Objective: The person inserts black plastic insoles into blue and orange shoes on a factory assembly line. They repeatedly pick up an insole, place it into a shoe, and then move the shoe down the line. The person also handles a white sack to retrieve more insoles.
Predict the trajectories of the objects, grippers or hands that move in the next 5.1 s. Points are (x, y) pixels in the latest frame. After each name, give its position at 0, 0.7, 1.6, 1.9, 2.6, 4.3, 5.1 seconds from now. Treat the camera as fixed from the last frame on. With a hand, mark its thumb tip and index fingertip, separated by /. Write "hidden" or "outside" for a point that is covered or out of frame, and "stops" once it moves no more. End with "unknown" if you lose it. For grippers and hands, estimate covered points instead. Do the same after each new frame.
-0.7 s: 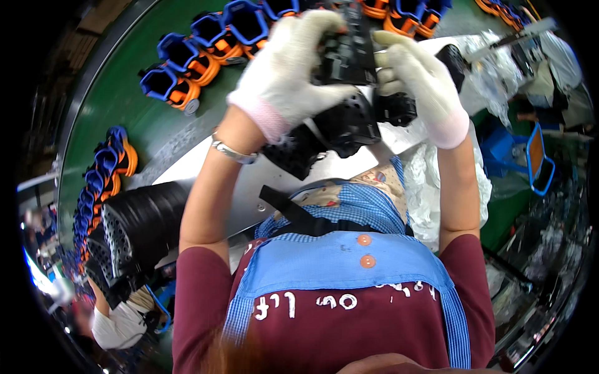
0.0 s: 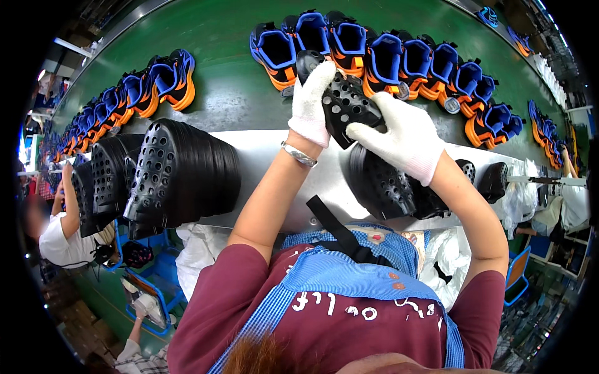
black perforated plastic insole: (343, 99) (291, 58) hidden hidden hidden hidden hidden
blue and orange shoe: (274, 56) (267, 56) (259, 66) (262, 65) (236, 63) stops
blue and orange shoe: (310, 37) (310, 37) (310, 37) (310, 37) (337, 70) (337, 71) (341, 65)
blue and orange shoe: (347, 45) (347, 45) (347, 45) (335, 54) (377, 63) (383, 75) (383, 75)
black perforated plastic insole: hidden hidden hidden hidden hidden (509, 183) (392, 99)
left hand: (325, 65)/(332, 62) (301, 77)/(294, 66) (303, 88)/(292, 92) (286, 84)/(278, 87) (360, 96)/(354, 95) (348, 97)/(342, 75) (389, 93)/(399, 92)
right hand: (353, 130)/(377, 115) (303, 53)/(327, 49) (270, 64)/(270, 62) (303, 49)/(314, 45) (388, 89)/(395, 88) (504, 191)/(515, 190) (408, 123)/(417, 102)

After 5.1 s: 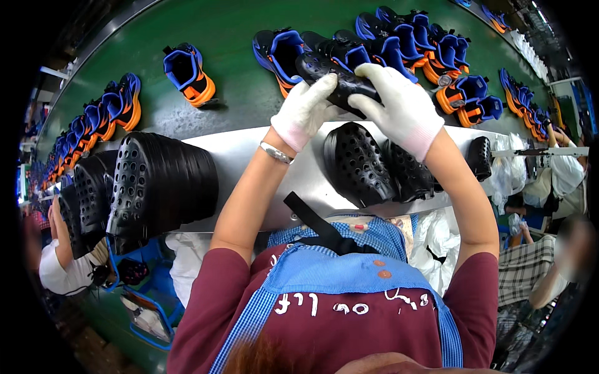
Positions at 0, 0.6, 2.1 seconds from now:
black perforated plastic insole: (338, 82) (307, 64) hidden
left hand: (333, 76)/(346, 74) (308, 85)/(296, 74) (291, 82)/(281, 72)
right hand: (357, 103)/(365, 81) (316, 66)/(336, 61) (413, 102)/(417, 94)

